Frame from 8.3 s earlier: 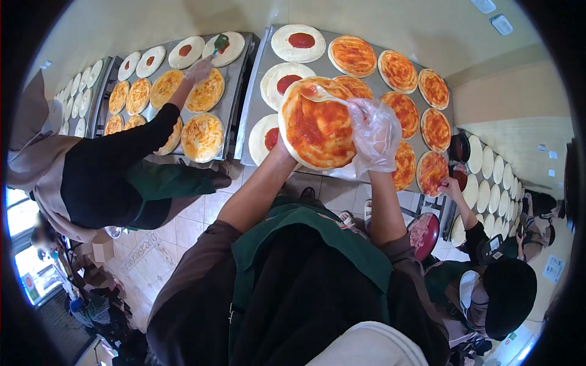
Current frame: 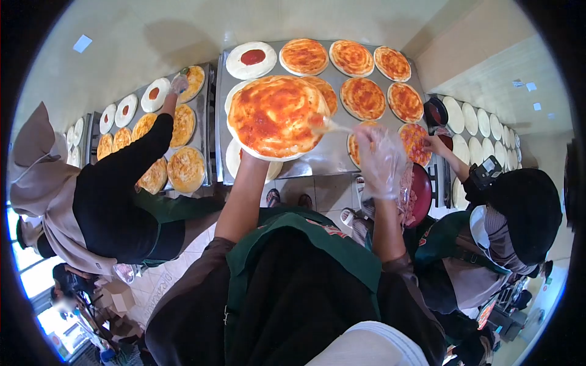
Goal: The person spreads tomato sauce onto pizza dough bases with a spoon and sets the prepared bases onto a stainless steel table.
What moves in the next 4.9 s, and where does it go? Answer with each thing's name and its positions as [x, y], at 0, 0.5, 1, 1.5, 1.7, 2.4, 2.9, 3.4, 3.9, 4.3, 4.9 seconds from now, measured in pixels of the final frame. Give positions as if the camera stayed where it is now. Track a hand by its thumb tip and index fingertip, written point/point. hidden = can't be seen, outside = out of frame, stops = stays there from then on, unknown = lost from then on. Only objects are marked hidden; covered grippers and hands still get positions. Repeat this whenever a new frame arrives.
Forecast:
sauce-covered pizza base: hidden [274, 117] [276, 120] [281, 127] [282, 129] [277, 125] [273, 127] hidden hidden hidden hidden
clear plastic spoon: [336, 127] [319, 106] [304, 106] [275, 127] [304, 105] [321, 113] [326, 119] [323, 138] [332, 127] [317, 151] [337, 108]
right hand: [357, 133]/[360, 131] [337, 115]/[336, 115] [324, 115]/[324, 113] [304, 128]/[307, 125] [324, 115]/[325, 115] [336, 122]/[336, 121] [343, 131]/[342, 130] [348, 148]/[348, 143] [355, 139]/[357, 136] [343, 158]/[344, 154] [362, 122]/[364, 119]

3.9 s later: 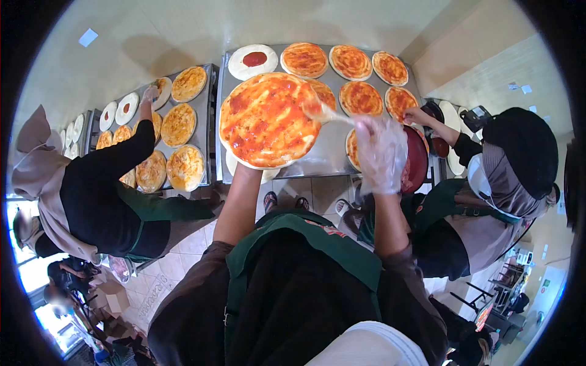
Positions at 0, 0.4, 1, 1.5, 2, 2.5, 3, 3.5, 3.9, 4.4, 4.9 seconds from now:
sauce-covered pizza base: hidden hidden hidden hidden hidden hidden [294, 144] [309, 158] stops
clear plastic spoon: [332, 116] [318, 139] [337, 98] [335, 91] [336, 105] [345, 108] [367, 161] [369, 182] [346, 157] [332, 139] [336, 155]
right hand: [355, 127]/[357, 125] [344, 146]/[345, 143] [361, 112]/[363, 110] [364, 99]/[362, 98] [350, 114]/[343, 113] [361, 114]/[352, 115] [377, 168]/[370, 167] [378, 190]/[368, 188] [352, 159]/[353, 166] [337, 143]/[339, 147] [348, 162]/[346, 167]

